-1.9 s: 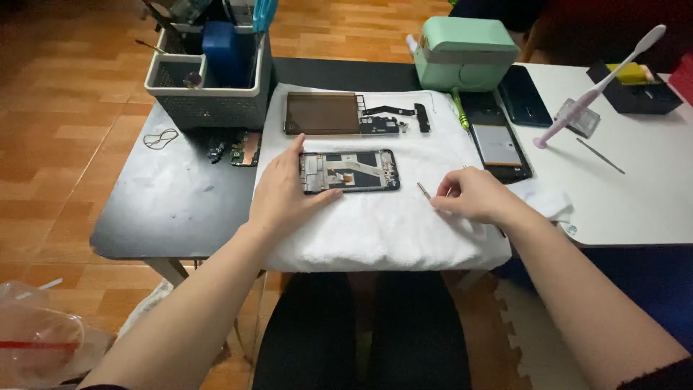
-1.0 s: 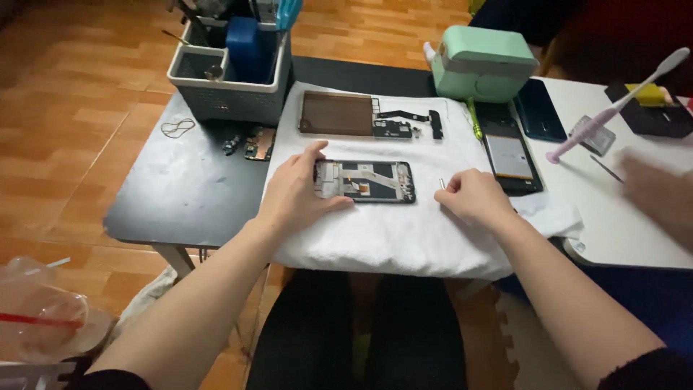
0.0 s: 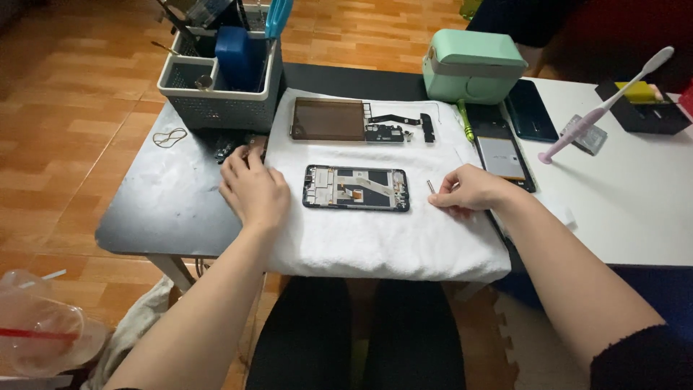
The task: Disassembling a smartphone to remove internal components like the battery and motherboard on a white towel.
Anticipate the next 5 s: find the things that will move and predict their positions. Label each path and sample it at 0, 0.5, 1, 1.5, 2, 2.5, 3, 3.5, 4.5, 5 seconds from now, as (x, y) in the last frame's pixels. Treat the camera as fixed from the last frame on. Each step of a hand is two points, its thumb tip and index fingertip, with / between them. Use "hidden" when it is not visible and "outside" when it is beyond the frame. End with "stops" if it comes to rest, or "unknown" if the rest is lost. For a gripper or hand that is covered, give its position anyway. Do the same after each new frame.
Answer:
left hand: (268, 173)/(260, 154) (267, 158)/(260, 162) (251, 159)/(225, 146) (251, 155)/(235, 149) (244, 152)/(240, 148) (243, 156)/(241, 150) (241, 154)/(242, 147) (249, 149)/(247, 146) (243, 149)/(240, 146) (240, 155)/(236, 150)

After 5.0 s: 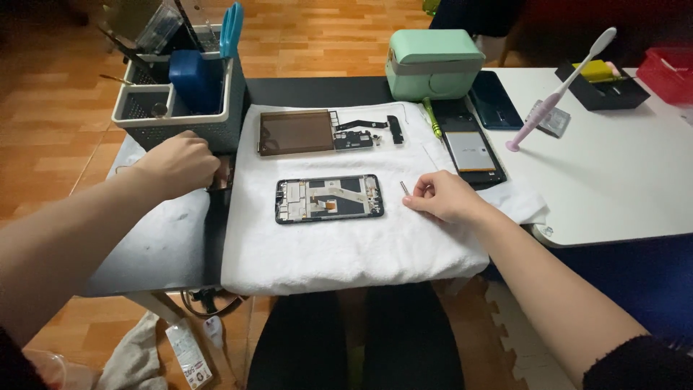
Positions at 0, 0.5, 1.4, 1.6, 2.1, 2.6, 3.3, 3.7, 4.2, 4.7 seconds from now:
green motherboard with copper shield: (222, 172) (222, 173) (214, 174) (211, 174) (214, 174) (202, 178) (324, 192) (388, 180) (377, 191) (287, 199)
left hand: (206, 180)/(202, 175) (211, 178)/(202, 173) (277, 142)/(279, 126) (227, 194)/(206, 144) (220, 199)/(204, 147) (218, 200)/(195, 141) (330, 226)/(316, 142) (251, 191)/(246, 154) (250, 210)/(275, 199) (244, 209)/(265, 193)
right hand: (407, 202)/(416, 204) (406, 201)/(415, 203) (406, 200)/(415, 200) (408, 200)/(413, 196) (383, 213)/(383, 211) (369, 227)/(369, 231) (341, 201)/(336, 201) (391, 183)/(396, 189) (384, 188)/(387, 199) (290, 195)/(300, 198)

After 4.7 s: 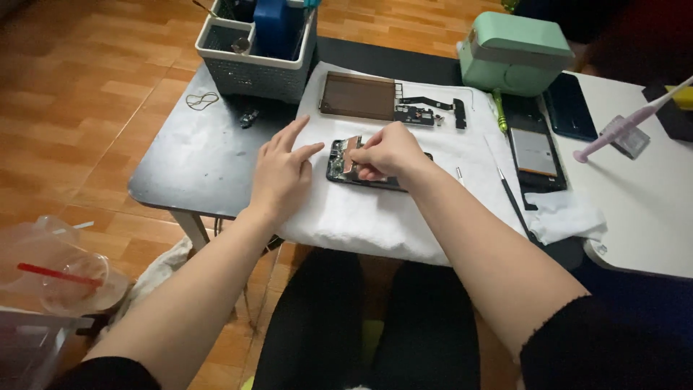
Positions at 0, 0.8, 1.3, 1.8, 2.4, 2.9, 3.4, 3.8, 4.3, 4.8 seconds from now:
left hand: (302, 160)/(324, 149) (326, 172)/(326, 162) (321, 167)/(327, 150) (328, 168)/(330, 151) (333, 168)/(331, 142) (339, 166)/(333, 143) (343, 158)/(340, 149) (342, 163)/(344, 149) (342, 164)/(339, 148) (342, 164)/(339, 148)
right hand: (349, 156)/(357, 160) (349, 158)/(359, 167) (349, 175)/(346, 153) (345, 175)/(347, 171) (341, 175)/(342, 154) (346, 169)/(343, 152) (347, 169)/(352, 164) (348, 170)/(348, 161) (347, 172)/(351, 173) (348, 170)/(350, 169)

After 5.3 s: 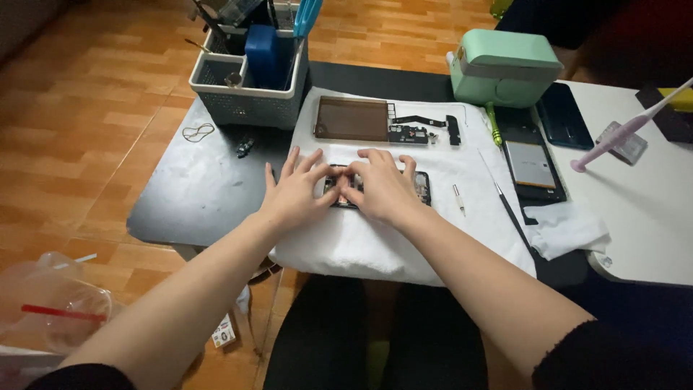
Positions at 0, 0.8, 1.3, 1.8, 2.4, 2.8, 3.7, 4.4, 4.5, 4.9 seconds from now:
small dark circuit board: (245, 146) (250, 153) (314, 155) (431, 192) (425, 196) (426, 198) (427, 200) (434, 187) (443, 178) (435, 196)
left hand: (339, 194)/(338, 179) (249, 164)/(244, 157) (314, 164)/(301, 131) (428, 202)/(425, 177) (402, 225)/(421, 205) (404, 227)/(419, 203) (407, 226)/(419, 205) (406, 225)/(412, 202) stops
right hand: (346, 191)/(349, 181) (355, 201)/(347, 166) (382, 214)/(373, 197) (433, 188)/(439, 188) (426, 193)/(431, 186) (426, 200)/(431, 191) (430, 206)/(426, 185) (436, 195)/(447, 173) (443, 188)/(452, 164) (440, 200)/(431, 178)

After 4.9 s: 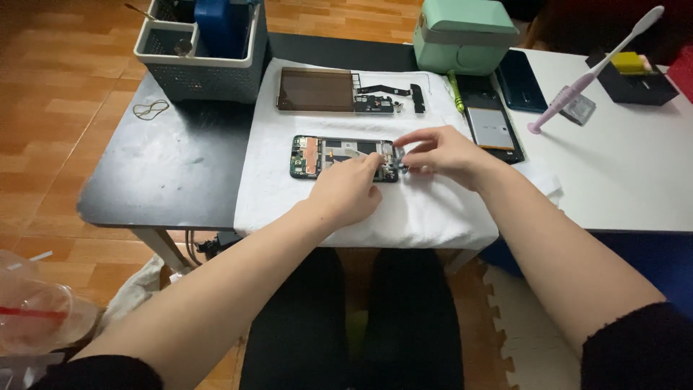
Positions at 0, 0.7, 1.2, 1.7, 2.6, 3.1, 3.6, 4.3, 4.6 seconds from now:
small dark circuit board: (400, 160) (396, 167) (395, 164) (394, 161) (392, 168) stops
left hand: (371, 188)/(376, 166) (371, 193)/(380, 162) (374, 194)/(381, 162) (374, 199)/(385, 155) (380, 197)/(386, 171) (383, 172)/(386, 172) (390, 197)/(386, 171) (389, 192)/(388, 170) (390, 185)/(388, 170)
right hand: (405, 164)/(396, 144) (405, 170)/(396, 164) (406, 173)/(403, 149) (406, 161)/(397, 147) (405, 183)/(397, 176) (406, 178)/(394, 173) (407, 179)/(392, 173) (408, 183)/(388, 172) (415, 176)/(398, 165)

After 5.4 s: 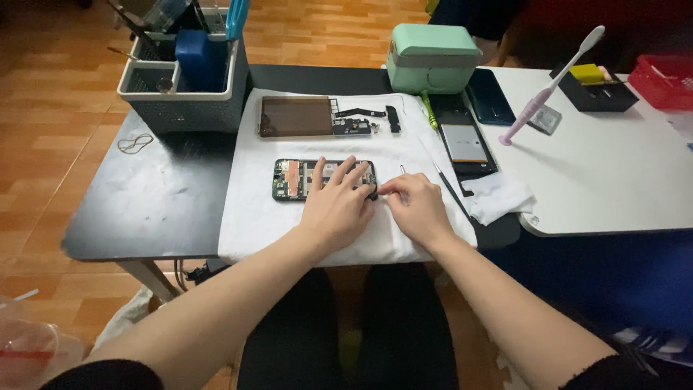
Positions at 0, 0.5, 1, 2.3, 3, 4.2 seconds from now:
left hand: (369, 204)/(371, 191) (262, 181)/(274, 157) (272, 199)/(288, 177) (266, 200)/(286, 175) stops
right hand: (393, 194)/(380, 194) (355, 208)/(336, 185) (327, 214)/(300, 190) (314, 205)/(303, 196) (308, 195)/(303, 196) (312, 197)/(302, 194)

